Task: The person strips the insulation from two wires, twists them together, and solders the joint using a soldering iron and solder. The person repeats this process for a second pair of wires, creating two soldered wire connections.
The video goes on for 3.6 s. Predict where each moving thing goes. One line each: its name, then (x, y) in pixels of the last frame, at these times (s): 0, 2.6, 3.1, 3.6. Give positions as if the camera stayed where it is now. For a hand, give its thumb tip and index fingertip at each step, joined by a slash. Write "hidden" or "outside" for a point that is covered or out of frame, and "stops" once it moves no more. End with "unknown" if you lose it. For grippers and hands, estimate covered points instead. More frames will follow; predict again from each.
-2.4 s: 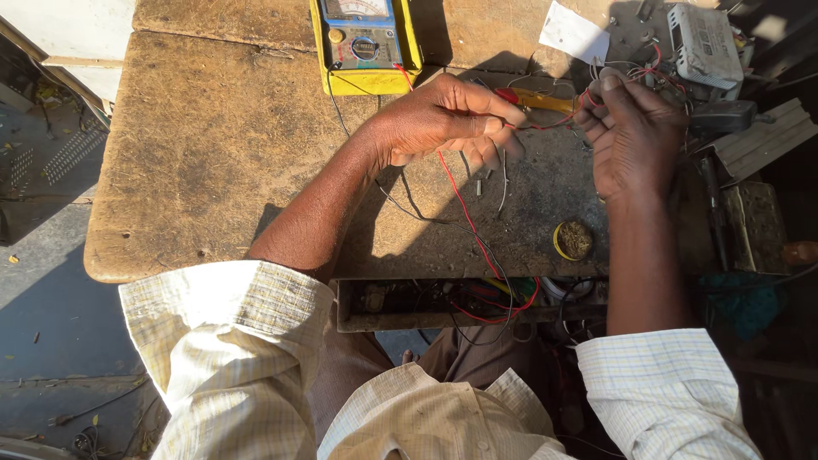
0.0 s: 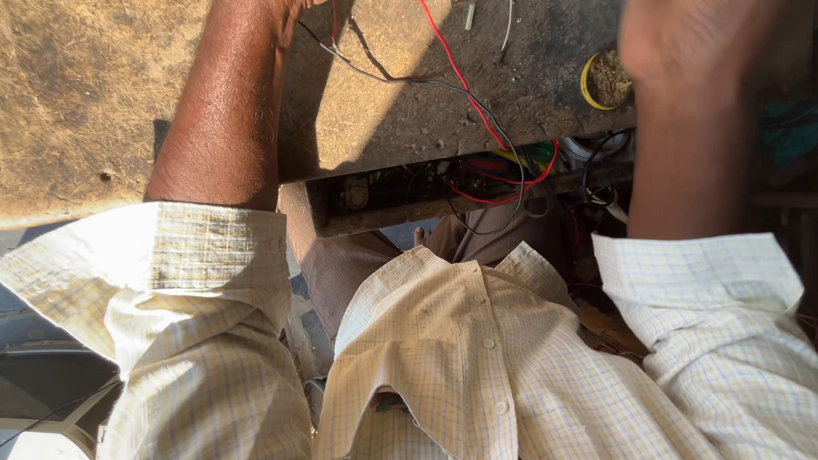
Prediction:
red multimeter test lead: (492, 132) (453, 159) (413, 125) (387, 114)
black multimeter test lead: (467, 92) (399, 95) (428, 76) (383, 83)

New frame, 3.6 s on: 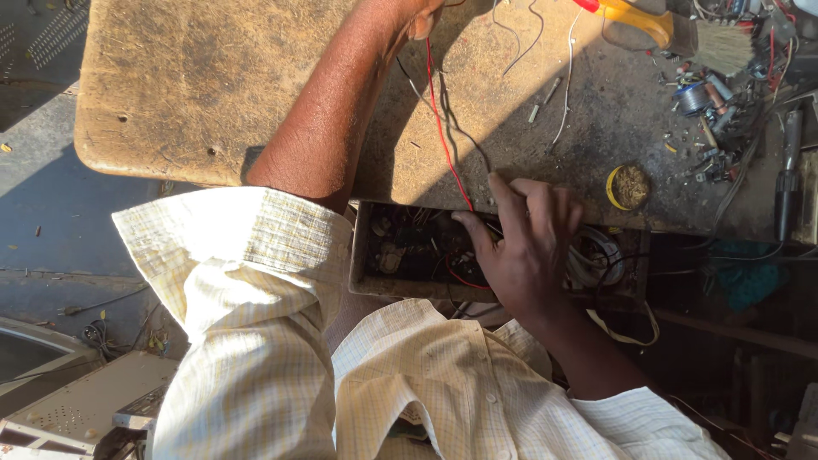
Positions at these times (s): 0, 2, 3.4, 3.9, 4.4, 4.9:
thin red and black wire pair: hidden hidden (518, 132) (496, 107) (478, 86) (501, 81)
red multimeter test lead: (454, 166) hidden outside stops
black multimeter test lead: (470, 141) hidden hidden hidden hidden outside

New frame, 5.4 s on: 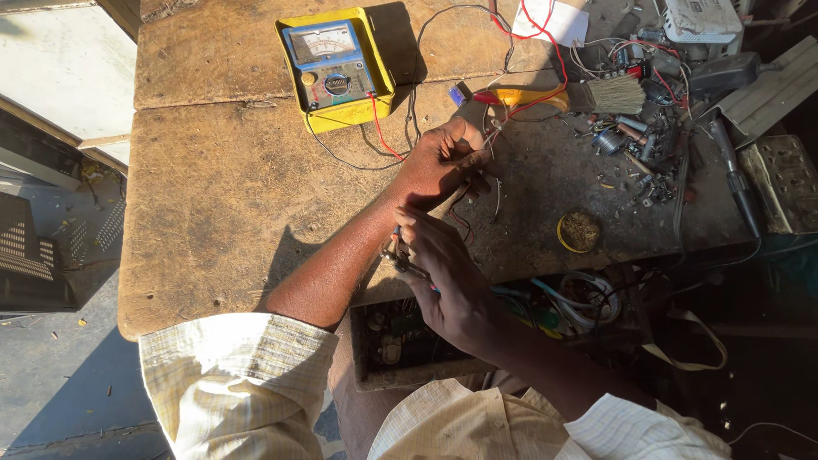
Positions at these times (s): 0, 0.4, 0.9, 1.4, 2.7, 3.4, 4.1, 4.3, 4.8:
wire stripper with blue and red handles: (404, 256) (518, 257) (603, 184) (531, 165) (542, 157) (536, 164) (527, 169) stops
thin red and black wire pair: (463, 204) (442, 211) (438, 213) (440, 213) (436, 213) (437, 216) stops
left hand: (485, 153)/(480, 153) (487, 143)/(488, 139) (484, 149)/(486, 148) (481, 151)/(493, 140) (478, 149)/(488, 140) (482, 154)/(495, 140) (479, 156)/(492, 146) stops
right hand: (403, 271)/(405, 235) (499, 254)/(525, 232) (573, 185)/(605, 165) (516, 178)/(536, 149) (523, 169)/(540, 153) (520, 175)/(539, 149) (515, 182)/(532, 152) stops

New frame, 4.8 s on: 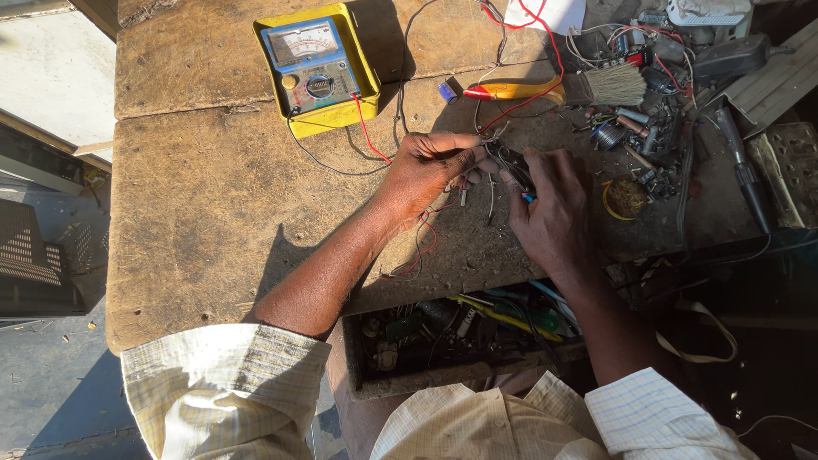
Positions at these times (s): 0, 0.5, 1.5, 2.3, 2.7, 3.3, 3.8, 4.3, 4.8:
thin red and black wire pair: (426, 222) (428, 224) (398, 186) (412, 179) (414, 171) (411, 195) (412, 204) (412, 214) (417, 213)
left hand: (473, 156)/(486, 148) (474, 158)/(486, 150) (392, 78)/(402, 75) (405, 80)/(415, 83) (424, 103)/(431, 96) (453, 128)/(456, 127) (467, 149)/(468, 146) (478, 182)/(470, 179) (468, 161)/(472, 157)
right hand: (509, 182)/(527, 153) (508, 181)/(523, 158) (515, 174)/(556, 141) (518, 101)/(512, 92) (402, 223)/(370, 189) (522, 195)/(509, 183) (519, 190)/(510, 169) (483, 187)/(487, 168) (505, 181)/(515, 162)

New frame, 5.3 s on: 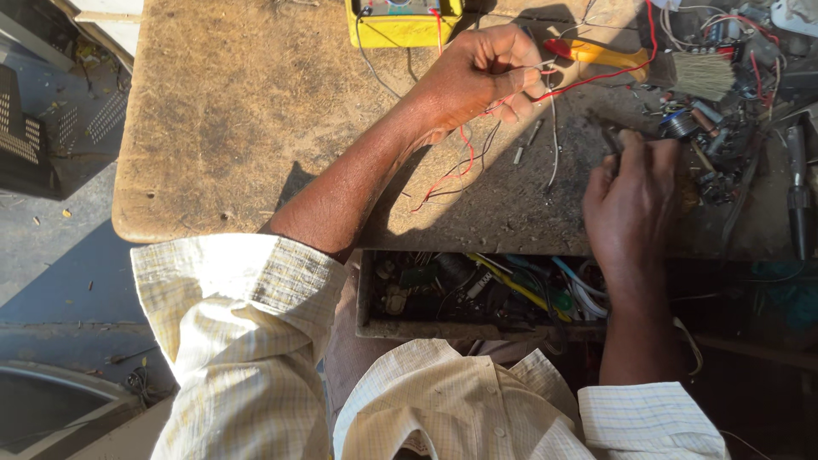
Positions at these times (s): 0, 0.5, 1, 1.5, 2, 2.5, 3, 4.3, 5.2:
wire stripper with blue and red handles: (613, 143) (618, 137) (457, 161) (595, 86) (583, 89) (580, 93) (578, 93) (565, 102) (610, 70)
thin red and black wire pair: (470, 147) (476, 149) (505, 115) (487, 140) (485, 141) (485, 144) (485, 145) (485, 161) (500, 156)
left hand: (532, 74)/(536, 75) (528, 54)/(529, 61) (524, 52)/(526, 55) (531, 54)/(546, 43) (533, 67)/(550, 58) (531, 70)/(549, 58) (535, 66)/(549, 59) (554, 92)/(502, 95) (535, 56)/(533, 56)
right hand: (611, 163)/(628, 138) (620, 173)/(634, 173) (461, 177)/(476, 131) (575, 96)/(605, 56) (566, 101)/(594, 61) (564, 111)/(589, 69) (557, 106)/(578, 89) (560, 102)/(571, 93) (591, 91)/(587, 85)

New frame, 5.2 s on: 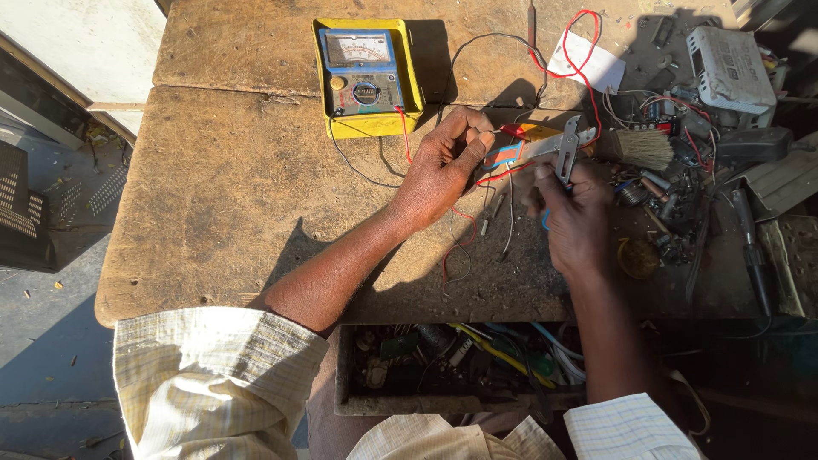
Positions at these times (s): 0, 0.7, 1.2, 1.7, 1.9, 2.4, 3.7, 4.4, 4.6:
wire stripper with blue and red handles: (552, 156) (497, 202) (549, 177) (582, 189) (571, 176) (553, 180) (521, 173) (526, 172) (534, 173)
thin red and black wire pair: (469, 227) (475, 222) (466, 238) (469, 230) (469, 237) (469, 235) (469, 238) (465, 240) (469, 245)
left hand: (491, 141)/(490, 141) (479, 132)/(479, 137) (495, 157)/(506, 147) (497, 152)/(500, 151) (510, 172)/(513, 171) (499, 159)/(501, 159) (497, 158)/(503, 155) (496, 157)/(503, 147) (505, 163)/(512, 151)
right hand: (545, 168)/(542, 163) (496, 218)/(493, 181) (545, 202)/(542, 166) (550, 175)/(568, 166) (529, 176)/(551, 163) (530, 175)/(545, 158) (519, 188)/(534, 163) (517, 180)/(536, 175) (535, 174)/(548, 165)

